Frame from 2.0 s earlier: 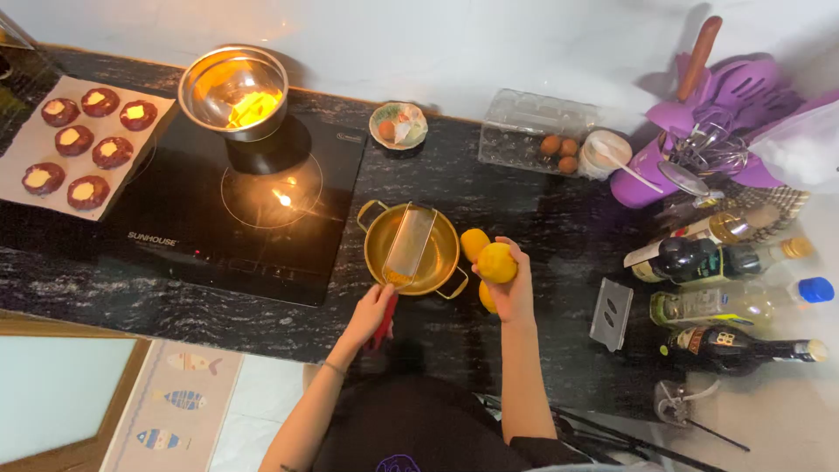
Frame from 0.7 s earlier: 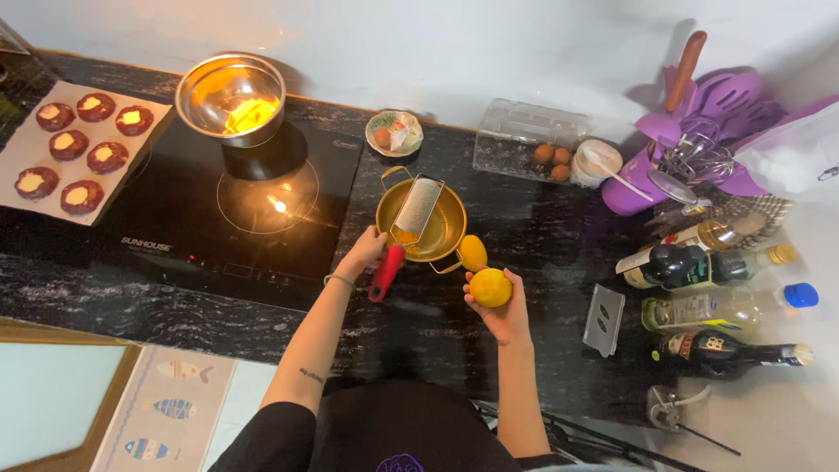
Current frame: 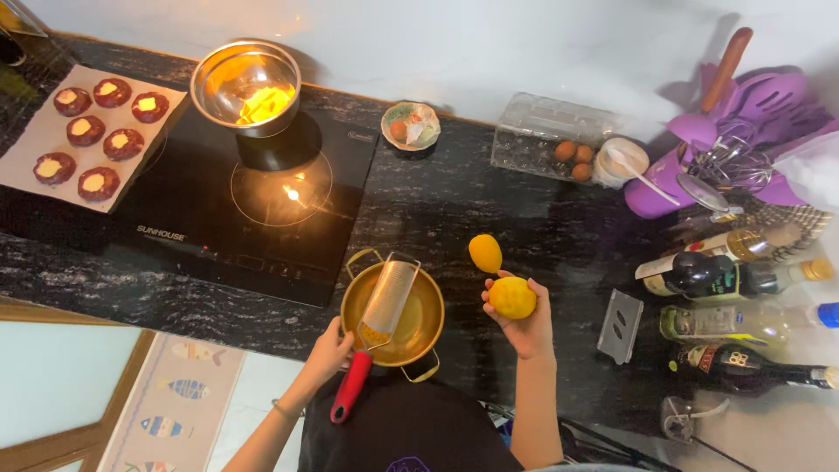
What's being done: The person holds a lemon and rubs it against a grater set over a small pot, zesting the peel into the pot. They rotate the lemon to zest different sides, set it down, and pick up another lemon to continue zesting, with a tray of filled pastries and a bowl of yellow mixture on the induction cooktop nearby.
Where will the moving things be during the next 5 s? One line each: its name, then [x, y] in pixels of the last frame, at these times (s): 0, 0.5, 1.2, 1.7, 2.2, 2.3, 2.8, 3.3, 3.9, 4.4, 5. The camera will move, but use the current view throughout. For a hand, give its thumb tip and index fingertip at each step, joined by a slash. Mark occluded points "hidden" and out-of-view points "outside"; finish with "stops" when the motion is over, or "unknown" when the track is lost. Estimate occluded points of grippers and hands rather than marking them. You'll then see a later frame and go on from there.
yellow lemon: [513, 298] [487, 285] [517, 263] stops
red-handled metal grater: [379, 324] [386, 294] [393, 253] stops
small gold two-handled pot: [392, 313] [396, 282] [391, 271] stops
left hand: [352, 332]/[352, 322] [363, 310]/[363, 304] [446, 229]/[447, 226] [446, 229]/[444, 226] [452, 236]/[451, 227] [449, 237]/[445, 230] [446, 229]/[442, 221] [448, 225]/[441, 223] [437, 234]/[437, 229] [429, 268]/[418, 268] [464, 263]/[468, 250]
right hand: [532, 278]/[501, 272] [503, 268]/[475, 262] [535, 247]/[501, 243] stops

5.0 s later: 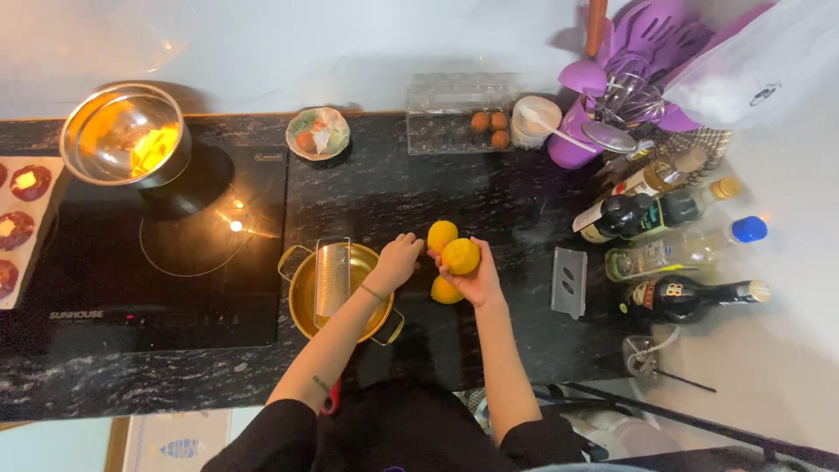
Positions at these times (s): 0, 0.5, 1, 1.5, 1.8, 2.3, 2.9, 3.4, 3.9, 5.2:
yellow lemon: [460, 256] [457, 257] [441, 253] [391, 259] [364, 259] [342, 273] [318, 299] [338, 259] [315, 303] [344, 256]
red-handled metal grater: [332, 296] [332, 296] [332, 296] [321, 310] [307, 322] [282, 338] [279, 351] [271, 346] [266, 359] [255, 358]
left hand: [418, 265]/[418, 251] [410, 250]/[404, 249] [367, 305]/[359, 307] [341, 337]/[318, 349] [332, 343]/[340, 352] [325, 353]/[330, 364] [333, 356]/[332, 368] [323, 357]/[328, 364] stops
right hand: [474, 237]/[442, 240] [470, 236]/[440, 240] [451, 232]/[426, 239] [407, 235]/[375, 242] [384, 230]/[352, 239] [341, 268]/[335, 250] [319, 318]/[303, 305] [340, 231]/[321, 240] [306, 313]/[299, 292] [342, 238]/[333, 238]

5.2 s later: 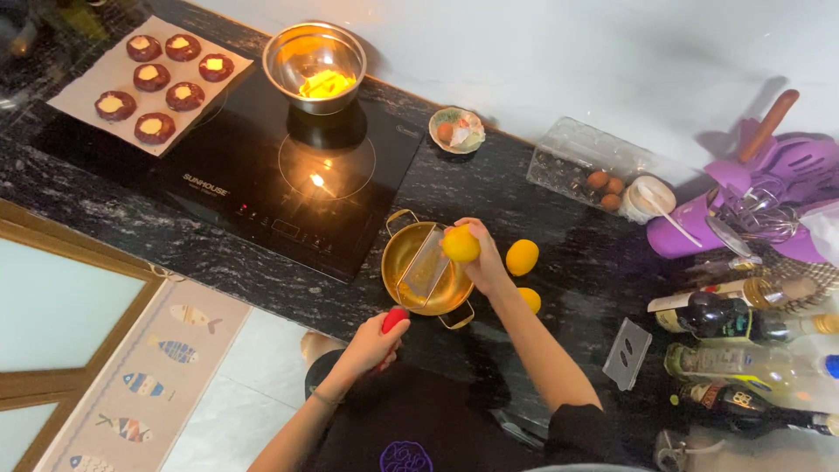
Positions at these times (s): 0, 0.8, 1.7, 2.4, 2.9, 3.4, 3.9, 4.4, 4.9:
yellow lemon: [460, 244] [430, 254] [489, 264] [497, 274] [497, 278] stops
red-handled metal grater: [418, 281] [417, 285] [431, 283] [440, 283] [437, 283] [473, 274] stops
left hand: [407, 322]/[403, 329] [411, 319]/[405, 326] [408, 322]/[404, 331] [414, 321]/[408, 331] [411, 319]/[405, 328] [429, 296]/[406, 258] [512, 319]/[504, 235] [509, 316]/[503, 231] [461, 269]/[457, 226]
right hand: [468, 228]/[456, 226] [421, 259]/[421, 245] [504, 242]/[488, 242] [497, 262]/[492, 254] [500, 267]/[491, 257] [495, 265]/[487, 257] [480, 277]/[482, 255] [489, 290]/[482, 261] [495, 272]/[487, 259]

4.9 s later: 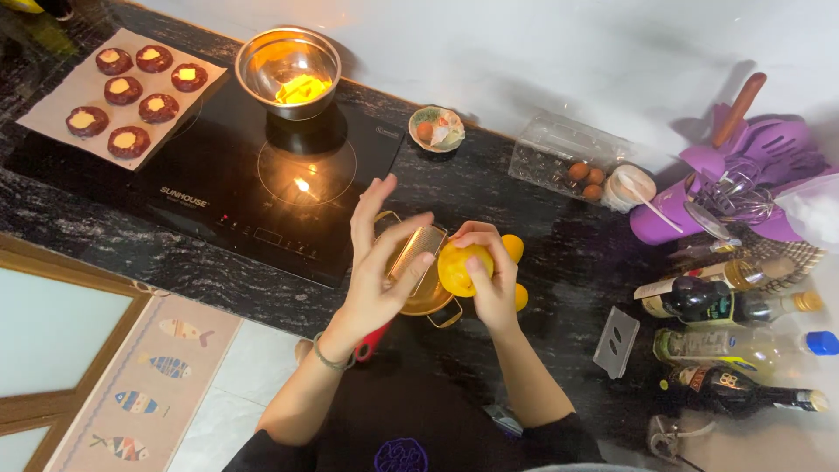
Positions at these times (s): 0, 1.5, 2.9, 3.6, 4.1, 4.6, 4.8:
yellow lemon: [464, 267] [465, 269] [465, 244] [408, 268] [411, 256] [471, 222] [454, 246]
red-handled metal grater: [412, 265] [412, 265] [403, 272] [399, 277] [394, 276] [408, 280] [404, 275]
left hand: [431, 257]/[424, 214] [444, 299]/[444, 283] [388, 328]/[368, 323] [392, 309]/[392, 320] [397, 312]/[393, 321] [400, 327]/[395, 336] [397, 321]/[394, 331]
right hand: [467, 258]/[459, 246] [479, 253]/[463, 246] [489, 215]/[455, 221] [400, 281]/[396, 266] [399, 271]/[397, 258] [464, 211]/[464, 202] [459, 234]/[448, 229]

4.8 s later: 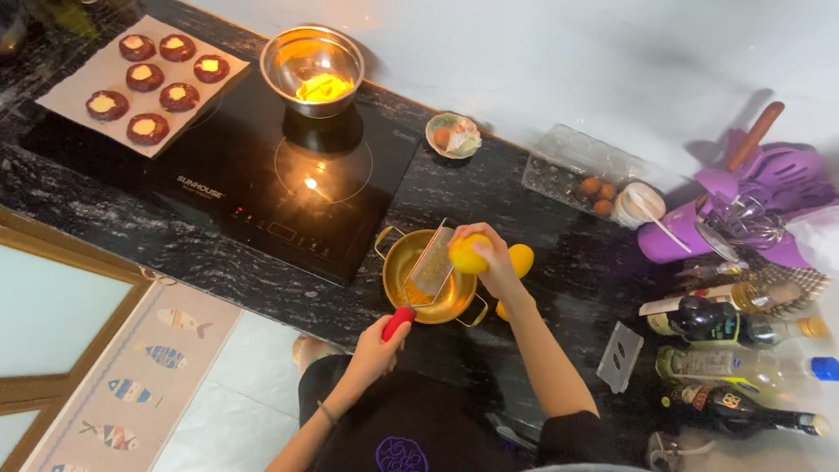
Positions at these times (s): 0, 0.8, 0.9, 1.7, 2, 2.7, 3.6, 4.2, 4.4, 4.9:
yellow lemon: [471, 253] [470, 246] [471, 241] [478, 241] [470, 246] [439, 251] [442, 262] [511, 218] [490, 233] [471, 245]
red-handled metal grater: [425, 279] [425, 276] [425, 276] [426, 261] [425, 262] [415, 275] [423, 273] [419, 279] [423, 278] [426, 274]
left hand: [408, 325]/[404, 335] [408, 318]/[407, 323] [409, 317]/[408, 322] [406, 298]/[408, 299] [406, 300]/[409, 302] [412, 310]/[411, 308] [414, 310]/[416, 310] [401, 330]/[404, 322] [405, 318]/[407, 320] [411, 312]/[411, 316]
right hand: [476, 242]/[465, 237] [479, 232]/[465, 226] [491, 221]/[468, 220] [488, 229]/[484, 218] [473, 239]/[471, 228] [426, 263]/[426, 249] [429, 271]/[435, 250] [504, 212]/[505, 203] [503, 220]/[492, 211] [474, 239]/[469, 228]

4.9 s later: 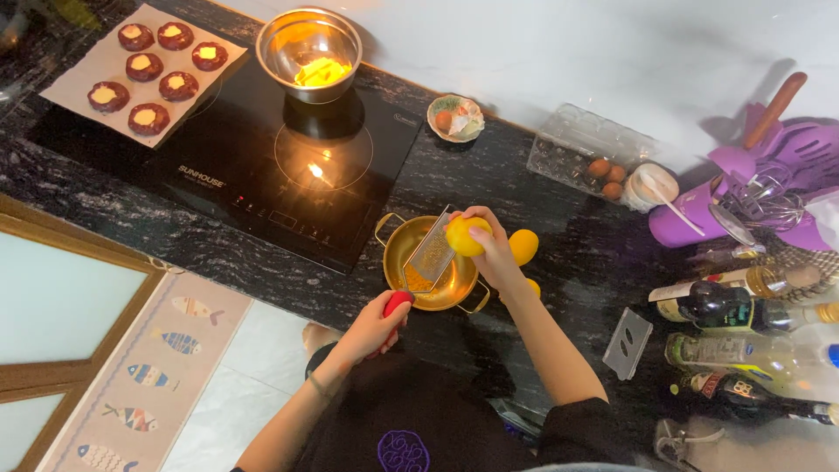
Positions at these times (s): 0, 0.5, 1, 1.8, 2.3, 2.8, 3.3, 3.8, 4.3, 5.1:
yellow lemon: [468, 235] [464, 237] [466, 233] [470, 229] [437, 250] [431, 254] [479, 223] [437, 252] [467, 223] [486, 218]
right hand: [472, 229]/[466, 217] [462, 235]/[459, 220] [478, 218]/[464, 210] [490, 206]/[469, 209] [421, 265]/[421, 248] [416, 269]/[415, 254] [497, 199]/[478, 202] [417, 270]/[427, 230] [451, 225]/[456, 214] [481, 203]/[481, 201]

